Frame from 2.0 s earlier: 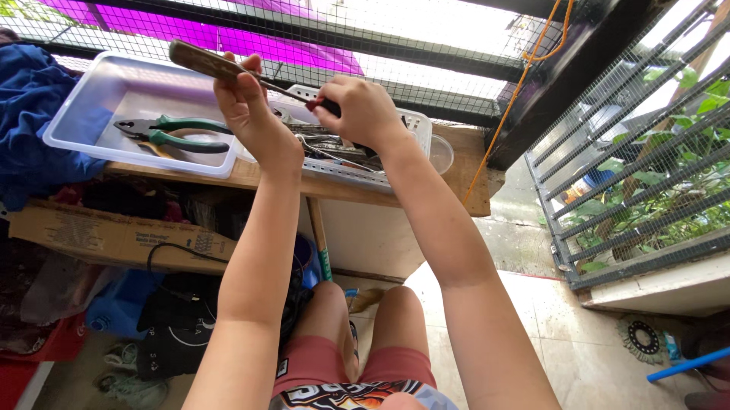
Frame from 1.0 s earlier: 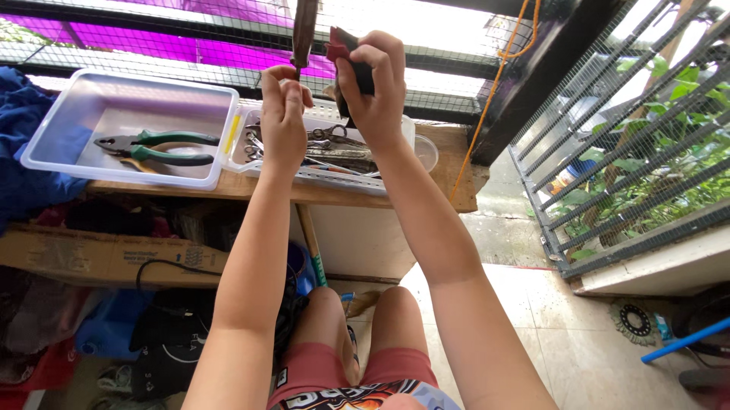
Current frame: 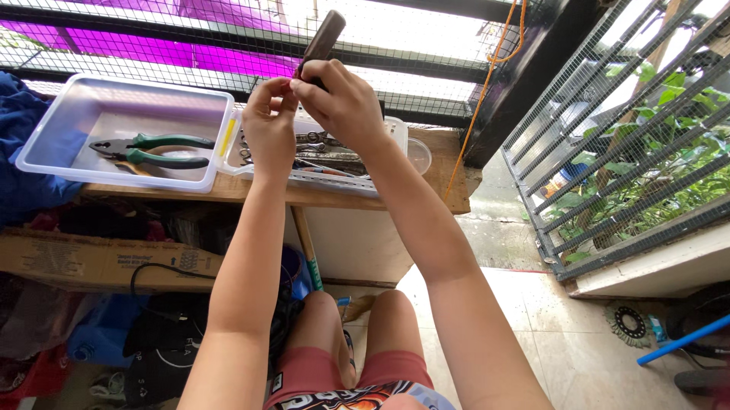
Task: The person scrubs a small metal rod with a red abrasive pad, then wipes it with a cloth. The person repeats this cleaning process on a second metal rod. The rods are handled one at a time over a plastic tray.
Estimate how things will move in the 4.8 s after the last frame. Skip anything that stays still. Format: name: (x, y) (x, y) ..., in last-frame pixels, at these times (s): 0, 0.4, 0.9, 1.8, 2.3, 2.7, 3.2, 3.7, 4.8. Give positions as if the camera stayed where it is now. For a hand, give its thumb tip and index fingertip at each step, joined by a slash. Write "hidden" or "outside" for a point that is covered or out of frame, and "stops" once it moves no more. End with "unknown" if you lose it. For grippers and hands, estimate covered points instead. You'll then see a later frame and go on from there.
screwdriver with dark brown handle: (308, 61) (320, 77) (314, 74) (305, 75) (303, 60) (307, 62) (312, 76) (305, 66) (277, 47)
red and black cleaning cloth: (319, 82) (336, 56) (322, 51) (311, 50) (296, 79) (310, 62) (325, 48) (299, 75) (285, 73)
left hand: (297, 90)/(295, 83) (306, 97)/(308, 87) (300, 95)/(301, 85) (291, 94)/(291, 85) (288, 96)/(290, 84) (290, 93)/(291, 82) (296, 93)/(302, 88) (295, 95)/(296, 78) (275, 82)/(282, 77)
right hand: (301, 92)/(304, 84) (318, 62)/(341, 51) (305, 78)/(320, 35) (321, 80)/(304, 45) (311, 88)/(289, 65) (319, 81)/(299, 53) (328, 63)/(321, 31) (314, 84)/(299, 58) (303, 93)/(280, 65)

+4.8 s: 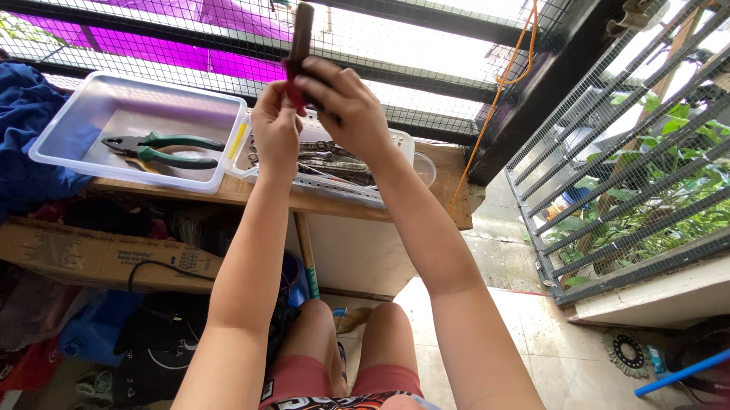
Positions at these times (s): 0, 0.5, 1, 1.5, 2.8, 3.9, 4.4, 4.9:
screwdriver with dark brown handle: (298, 59) (314, 64) (289, 64) (296, 61) (315, 70) (315, 77) (317, 79) (307, 64)
red and black cleaning cloth: (305, 84) (305, 82) (316, 79) (310, 83) (317, 77) (328, 66) (339, 56) (315, 78)
left hand: (294, 92)/(301, 87) (302, 94)/(308, 93) (287, 91)/(288, 90) (289, 91)/(293, 90) (303, 102)/(307, 96) (312, 102)/(312, 92) (316, 103)/(315, 94) (301, 95)/(304, 92)
right hand: (320, 104)/(301, 76) (315, 99)/(299, 74) (326, 95)/(304, 75) (321, 97)/(302, 76) (331, 99)/(311, 73) (337, 86)/(322, 57) (349, 78)/(338, 47) (330, 95)/(311, 70)

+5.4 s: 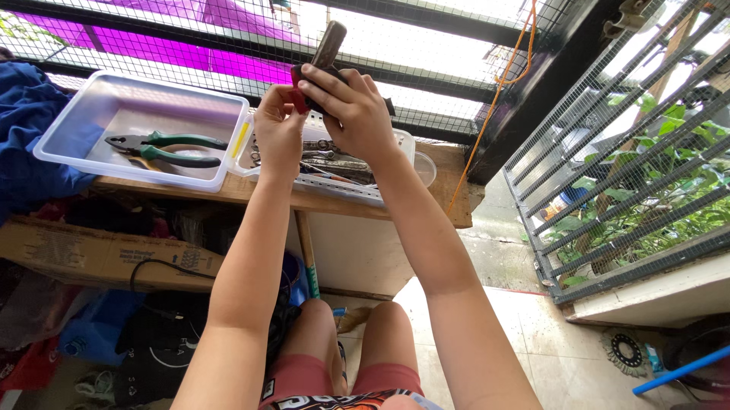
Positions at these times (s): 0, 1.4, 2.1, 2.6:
screwdriver with dark brown handle: (316, 68) (328, 89) (306, 71) (282, 57)
red and black cleaning cloth: (310, 89) (369, 73) (327, 97) (290, 86)
left hand: (311, 100)/(308, 97) (320, 107)/(319, 103) (307, 96)/(303, 92) (288, 90)/(285, 87)
right hand: (328, 102)/(307, 80) (363, 76)/(366, 44) (318, 104)/(317, 67) (308, 105)/(296, 77)

